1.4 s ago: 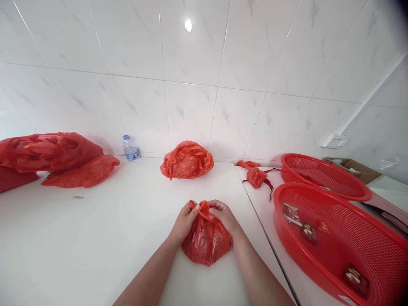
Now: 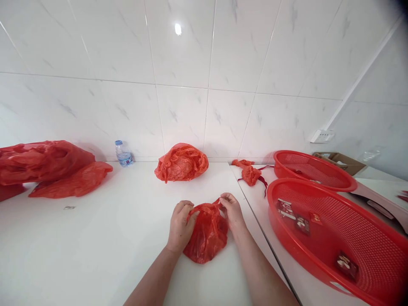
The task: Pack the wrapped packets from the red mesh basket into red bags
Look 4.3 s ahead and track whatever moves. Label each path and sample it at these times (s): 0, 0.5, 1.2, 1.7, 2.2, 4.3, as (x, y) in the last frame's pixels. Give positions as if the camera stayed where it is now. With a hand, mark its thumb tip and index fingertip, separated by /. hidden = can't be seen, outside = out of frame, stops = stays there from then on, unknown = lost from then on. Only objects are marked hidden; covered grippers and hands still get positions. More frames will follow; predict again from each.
filled red plastic bag: (206, 232) (205, 216) (114, 210) (103, 215) stops
left hand: (193, 211)/(194, 215) (184, 204)/(174, 191) (122, 205)/(103, 205) (183, 210)/(189, 200) (174, 204)/(180, 200) (198, 219)/(199, 205)
right hand: (220, 198)/(221, 198) (227, 196)/(226, 196) (209, 203)/(206, 206) (196, 208)/(190, 206) (178, 176)/(179, 157) unknown

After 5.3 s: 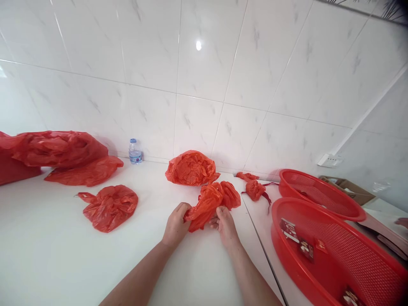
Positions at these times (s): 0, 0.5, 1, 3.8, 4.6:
red plastic bag with handles: (204, 208) (211, 215) (198, 214) (185, 228) (193, 234)
left hand: (187, 219)/(192, 216) (207, 229)/(207, 223) (185, 207)/(184, 207) (177, 226)/(186, 215) (175, 241)/(189, 222)
right hand: (217, 208)/(215, 210) (208, 214)/(210, 212) (221, 215)/(220, 207) unknown

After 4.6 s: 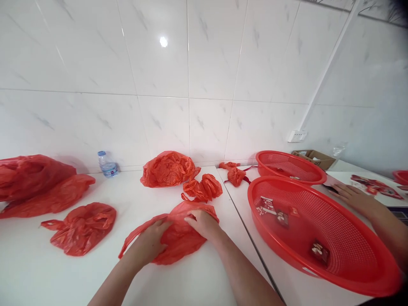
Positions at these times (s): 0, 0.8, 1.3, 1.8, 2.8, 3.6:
red plastic bag with handles: (175, 234) (173, 227) (170, 231) (176, 229) (186, 226) (177, 221)
small crumpled red plastic bag: (204, 189) (204, 189) (204, 189) (208, 175) (204, 178) (204, 178)
left hand: (157, 246)/(172, 223) (178, 229)/(188, 227) (177, 252)/(193, 247) unknown
right hand: (186, 221)/(189, 225) (222, 192)/(216, 191) (207, 196)/(202, 199) (199, 192)/(200, 187) (190, 225)/(185, 214) (186, 219)/(183, 210)

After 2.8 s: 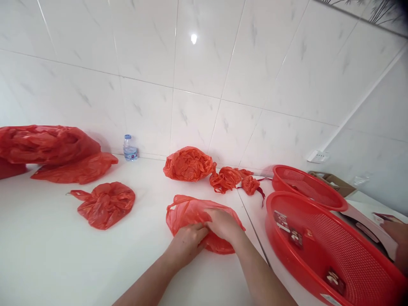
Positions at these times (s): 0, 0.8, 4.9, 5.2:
red plastic bag with handles: (204, 223) (195, 215) stops
bunch of wrapped packets: (289, 229) (289, 229) hidden (230, 210)

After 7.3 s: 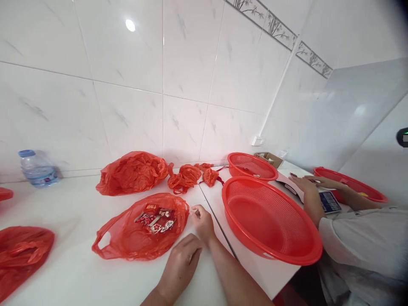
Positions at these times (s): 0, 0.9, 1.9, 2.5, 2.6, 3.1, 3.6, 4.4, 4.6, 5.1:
red plastic bag with handles: (144, 227) (151, 226) (152, 235) (156, 222) (154, 228) (160, 230) (162, 228) (156, 250) (157, 242) (154, 252)
left hand: (195, 248)/(204, 250) (106, 221)/(97, 214) unknown
right hand: (192, 213)/(191, 211) (185, 198)/(187, 202) (168, 220)/(172, 202) (183, 206)/(178, 198) (172, 213)/(171, 203) (184, 203)/(182, 204) (183, 204)/(180, 203) unknown

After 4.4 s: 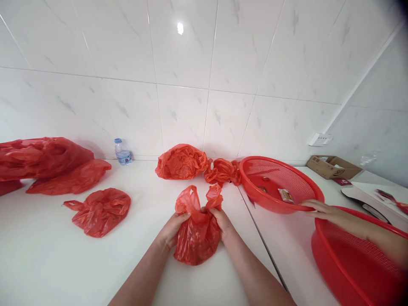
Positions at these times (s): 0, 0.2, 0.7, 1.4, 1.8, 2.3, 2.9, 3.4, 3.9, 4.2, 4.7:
red plastic bag with handles: (198, 233) (199, 226) (196, 234) (204, 233) (198, 235) (199, 237) (202, 234) (202, 223) (196, 215) (199, 217) (142, 202)
left hand: (191, 213)/(196, 209) (187, 207)/(191, 208) (189, 212)/(183, 215) (208, 225)/(199, 198) (191, 205)/(196, 212) (194, 208)/(199, 206) (196, 211)/(198, 210) (182, 208)/(183, 209) (165, 203)/(166, 202) (189, 213)/(183, 192) (144, 208)/(144, 196)

